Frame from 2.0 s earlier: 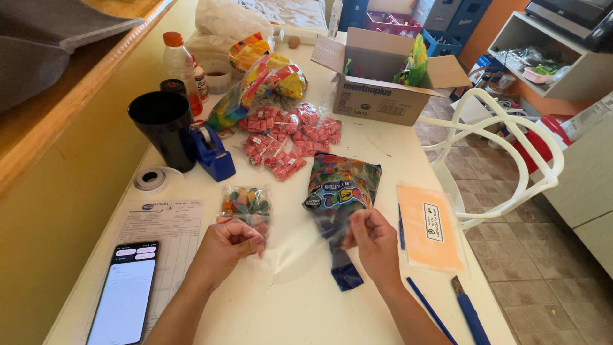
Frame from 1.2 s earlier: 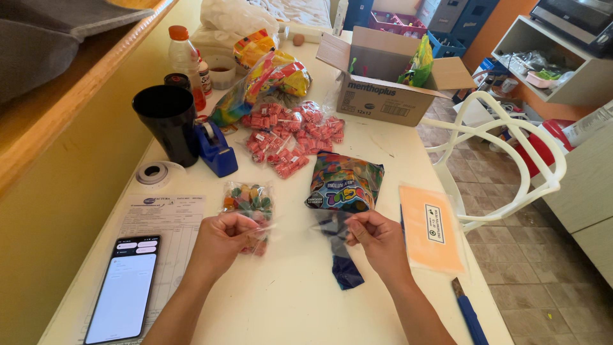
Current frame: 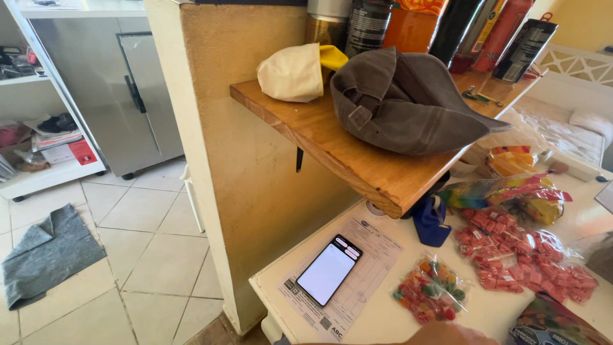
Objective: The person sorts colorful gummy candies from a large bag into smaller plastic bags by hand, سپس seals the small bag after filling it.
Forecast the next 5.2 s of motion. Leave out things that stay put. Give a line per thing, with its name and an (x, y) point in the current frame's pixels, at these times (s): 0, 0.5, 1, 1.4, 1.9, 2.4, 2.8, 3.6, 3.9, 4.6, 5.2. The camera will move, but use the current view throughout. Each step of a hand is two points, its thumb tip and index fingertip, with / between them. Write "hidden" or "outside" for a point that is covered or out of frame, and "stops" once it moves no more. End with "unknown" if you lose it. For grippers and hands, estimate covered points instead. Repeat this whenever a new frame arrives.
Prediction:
small clear plastic bag: hidden hidden outside outside outside outside outside outside (467, 337) outside outside
large blue gummy candy bag: (556, 325) (556, 325) (556, 325) (556, 325) (556, 325) (556, 325) (556, 325) (556, 325) (556, 325) (540, 332) (542, 332)

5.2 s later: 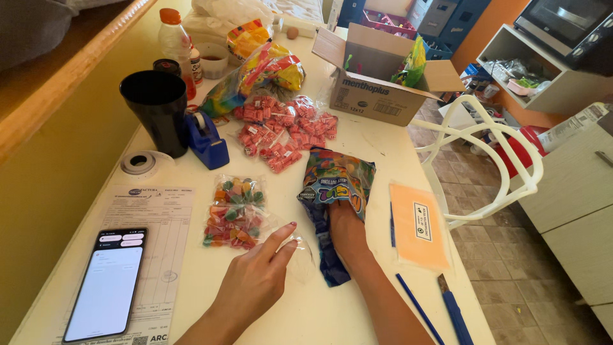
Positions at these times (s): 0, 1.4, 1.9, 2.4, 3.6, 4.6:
left hand: (275, 260)/(292, 243) (270, 259)/(285, 223) (271, 261)/(287, 226) stops
right hand: (335, 210)/(332, 195) (303, 245)/(298, 246) (345, 208)/(342, 194) (344, 206)/(342, 199) (347, 223)/(345, 206) (345, 220)/(339, 215)

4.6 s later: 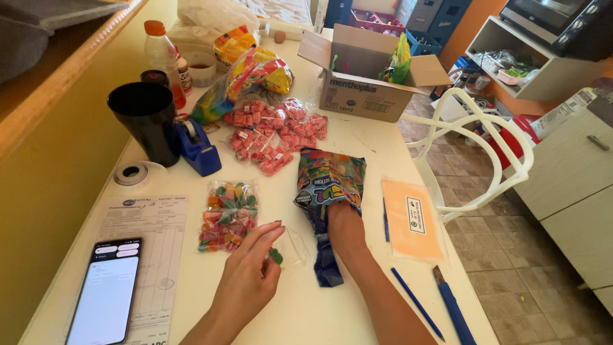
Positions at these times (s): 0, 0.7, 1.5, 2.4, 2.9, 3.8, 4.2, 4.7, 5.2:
small clear plastic bag: (286, 251) (293, 252) (279, 240) (288, 242) (290, 242) (292, 247) (292, 248) (293, 248) (286, 248)
left hand: (268, 260)/(283, 228) (287, 266)/(291, 228) (271, 250)/(271, 213) (276, 251)/(283, 217) (277, 251)/(285, 217) (278, 253)/(288, 221) (279, 255)/(289, 224) (281, 256)/(291, 224) (277, 256)/(287, 221)
right hand: (341, 218)/(335, 214) (301, 215)/(290, 248) (340, 229)/(337, 225) (332, 205)/(332, 208) (328, 204)/(333, 206) (323, 212)/(330, 221) (330, 222)/(329, 220) (332, 225)/(327, 221) (291, 241)/(290, 233)

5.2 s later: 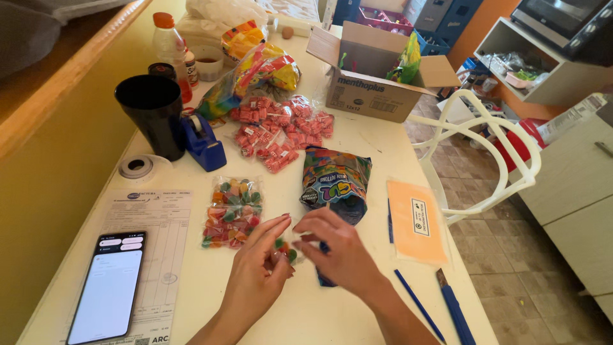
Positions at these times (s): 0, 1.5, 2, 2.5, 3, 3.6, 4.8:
green and yellow gummy candies: hidden hidden hidden (315, 239) (282, 247) stops
right hand: (295, 241)/(294, 233) (343, 227)/(338, 226) (347, 212)/(341, 219) (313, 249)/(314, 235) (346, 225)/(338, 202) (333, 211)/(330, 203) (331, 224)/(336, 218)

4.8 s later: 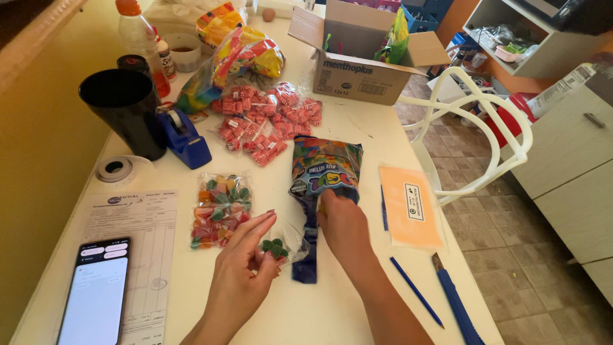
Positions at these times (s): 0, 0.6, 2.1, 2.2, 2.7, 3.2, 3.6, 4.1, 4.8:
small clear plastic bag: (283, 245) (281, 244) (278, 245) (278, 246) (273, 244) (266, 251) (268, 253) (265, 255) (273, 241)
large blue gummy candy bag: (326, 171) (325, 170) (325, 172) (325, 169) (328, 170) (324, 185) stops
left hand: (266, 255)/(275, 217) (267, 255)/(277, 217) (265, 258)/(275, 218) (267, 258)/(276, 220) (257, 252)/(268, 215) (252, 258)/(267, 218) (247, 232)/(239, 201) (272, 291)/(289, 241) (274, 282)/(271, 231)
right hand: (324, 216)/(329, 210) (332, 212)/(321, 198) (322, 202)/(321, 206) (331, 196)/(328, 183) (343, 205)/(334, 192) (264, 275)/(266, 252) (267, 242)/(277, 238) (291, 213)/(282, 232) (300, 208)/(297, 214)

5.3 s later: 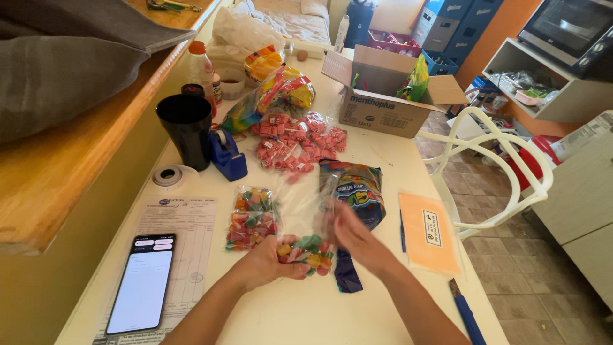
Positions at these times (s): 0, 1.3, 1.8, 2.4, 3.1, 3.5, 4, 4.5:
small clear plastic bag: (306, 238) (304, 236) (311, 246) (306, 246) (307, 315) (303, 319) (297, 314) (300, 300)
left hand: (308, 269)/(308, 248) (304, 254)/(295, 234) (305, 248)/(303, 244) (295, 236)/(307, 237) (282, 315)/(301, 307) (289, 294)/(303, 291) outside/(291, 315) (281, 310)/(285, 318)
right hand: (336, 220)/(323, 203) (317, 247)/(319, 225) (317, 249)/(314, 232) (336, 226)/(330, 224) outside (320, 301)/(308, 286) outside (327, 317)/(321, 310)

